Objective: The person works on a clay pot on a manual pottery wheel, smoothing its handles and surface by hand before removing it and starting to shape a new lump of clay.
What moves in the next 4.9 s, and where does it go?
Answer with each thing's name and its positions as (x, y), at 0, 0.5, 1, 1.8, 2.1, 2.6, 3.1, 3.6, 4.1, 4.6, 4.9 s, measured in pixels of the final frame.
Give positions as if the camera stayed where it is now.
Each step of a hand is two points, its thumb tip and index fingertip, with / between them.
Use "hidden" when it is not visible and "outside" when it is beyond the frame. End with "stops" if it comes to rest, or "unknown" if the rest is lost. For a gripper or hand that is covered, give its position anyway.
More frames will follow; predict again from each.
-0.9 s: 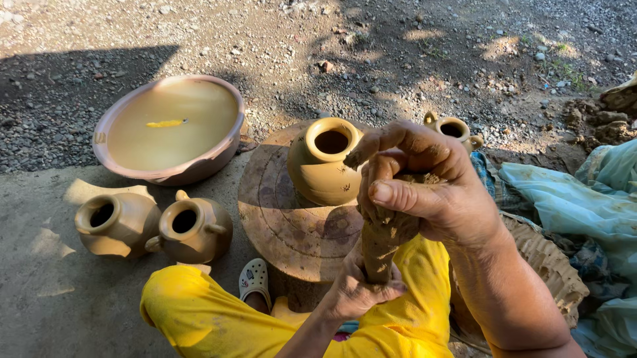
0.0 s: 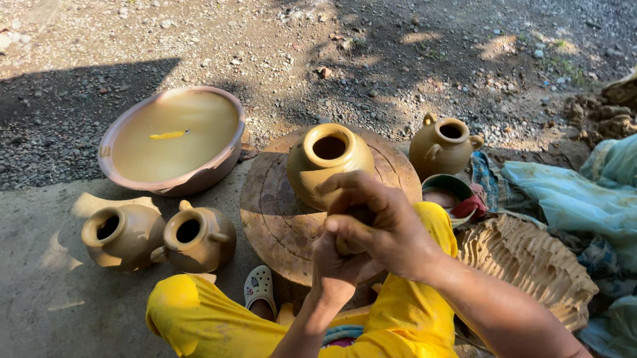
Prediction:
long roll of wet brown clay: (348, 242) (354, 249) (361, 257) (356, 218) (362, 215) (369, 209) (375, 198) (378, 223) (363, 219) (363, 220) (367, 212)
left hand: (381, 255)/(364, 231) (377, 287)/(356, 246) (382, 299)/(376, 255) (393, 279)/(373, 240) (393, 267)/(374, 242) (389, 269)/(378, 250) (388, 274)/(381, 253) (361, 261)/(368, 199) (396, 238)/(355, 168) (397, 235)/(370, 176) (392, 256)/(358, 155)
right hand: (327, 231)/(321, 204) (302, 245)/(295, 236) (309, 192)/(301, 195) (314, 132)/(301, 134) (329, 109)/(315, 110) (343, 90)/(328, 91) (365, 66)/(352, 72) (356, 132)/(335, 131) (336, 157)/(327, 142) (323, 155)/(313, 145) (321, 129)/(313, 124)

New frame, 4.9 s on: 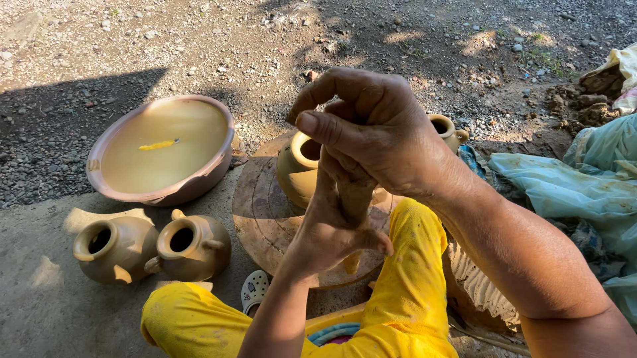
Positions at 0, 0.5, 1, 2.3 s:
long roll of wet brown clay: (354, 202) (348, 197) (345, 190) (355, 159)
left hand: (382, 244)/(345, 147) (384, 239)/(344, 167) (376, 244)/(336, 182) (377, 255)/(362, 224)
right hand: (303, 121)/(296, 117) (296, 75)/(291, 82) (292, 66)/(286, 72) outside/(316, 25)

